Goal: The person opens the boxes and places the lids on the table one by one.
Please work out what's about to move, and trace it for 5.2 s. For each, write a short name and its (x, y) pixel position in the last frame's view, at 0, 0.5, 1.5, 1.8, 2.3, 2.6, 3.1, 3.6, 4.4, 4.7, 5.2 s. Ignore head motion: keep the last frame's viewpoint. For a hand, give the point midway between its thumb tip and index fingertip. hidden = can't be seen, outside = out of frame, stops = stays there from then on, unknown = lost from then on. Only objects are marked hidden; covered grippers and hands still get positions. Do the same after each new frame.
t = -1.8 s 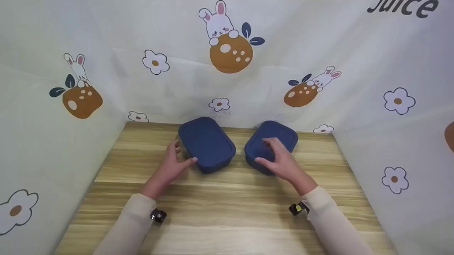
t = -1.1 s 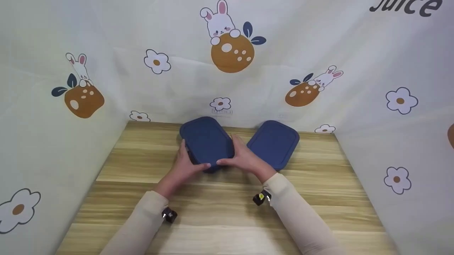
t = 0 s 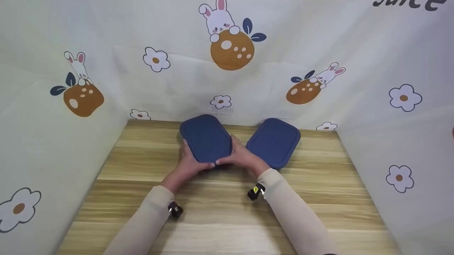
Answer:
blue rectangular box: (208, 147) (207, 147) (211, 143) (214, 144) (217, 150) (218, 154) (220, 161) (221, 168) (222, 173) stops
blue box lid: (206, 140) (206, 139) (210, 136) (213, 137) (216, 144) (218, 147) (220, 155) (221, 163) (222, 169) stops
left hand: (195, 153) (194, 153) (193, 150) (196, 151) (197, 156) (199, 160) (199, 168) (200, 174) (201, 180) stops
right hand: (219, 149) (218, 151) (224, 149) (226, 153) (231, 159) (232, 164) (233, 173) (235, 181) (236, 187) stops

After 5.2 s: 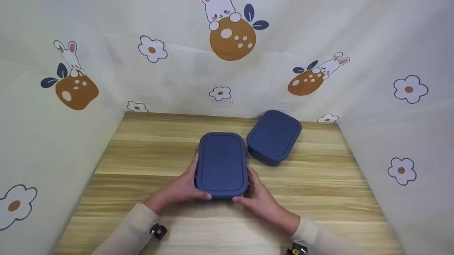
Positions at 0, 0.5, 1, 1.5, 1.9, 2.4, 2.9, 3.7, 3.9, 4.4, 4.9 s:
left hand: (201, 176) (201, 175) (202, 175) (202, 176) (209, 172) (224, 194) (226, 199) stops

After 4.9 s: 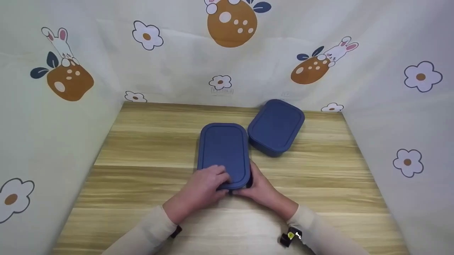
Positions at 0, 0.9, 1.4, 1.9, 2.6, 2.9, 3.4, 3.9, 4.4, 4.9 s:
blue box lid: (224, 155) (224, 153) (223, 147) (219, 137) (205, 125) (199, 125) (186, 124) (177, 114) (163, 102) (158, 95)
left hand: (226, 189) (226, 186) (225, 179) (219, 165) (197, 144) (190, 140) (172, 132) (152, 120) (139, 117) (138, 113)

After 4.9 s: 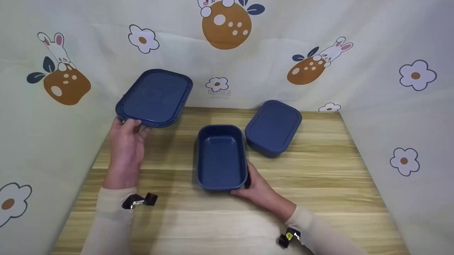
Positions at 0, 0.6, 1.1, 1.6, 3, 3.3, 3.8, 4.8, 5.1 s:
blue box lid: (155, 98) (153, 98) (156, 104) (158, 109) (159, 119) (159, 120) (159, 120) (161, 123) (161, 125)
left hand: (134, 116) (132, 117) (137, 120) (141, 125) (143, 132) (144, 132) (145, 132) (145, 134) (143, 136)

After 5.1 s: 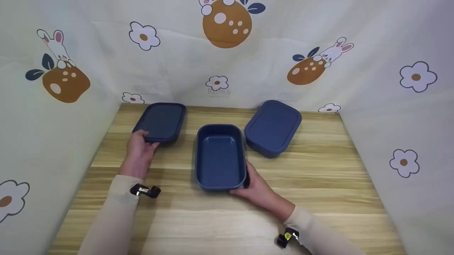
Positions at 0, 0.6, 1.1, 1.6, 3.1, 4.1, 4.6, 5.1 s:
blue box lid: (160, 123) (162, 125) (163, 125) (150, 125) stops
left hand: (142, 132) (135, 137) (133, 138) (133, 137) (194, 154) (202, 168) (202, 166) (201, 162)
right hand: (232, 176) (232, 176) (232, 175) (232, 175) (237, 171) (235, 169) (235, 167) (235, 165)

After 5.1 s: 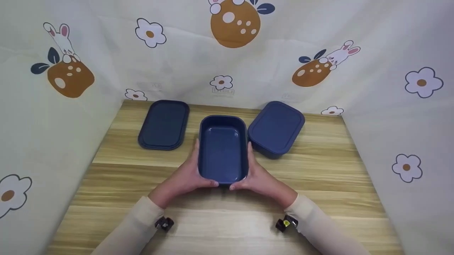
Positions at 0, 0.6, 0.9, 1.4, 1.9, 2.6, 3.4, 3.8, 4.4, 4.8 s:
blue rectangular box: (223, 150) (222, 144) (219, 138) (215, 130) (210, 122) (205, 113) (202, 109) (202, 110) (203, 113) (203, 115)
left hand: (204, 161) (203, 155) (201, 149) (196, 141) (190, 132) (186, 122) (184, 119) (184, 120) (184, 123) (185, 125)
right hand: (238, 165) (236, 159) (233, 153) (229, 145) (223, 136) (219, 126) (216, 123) (215, 123) (215, 126) (216, 127)

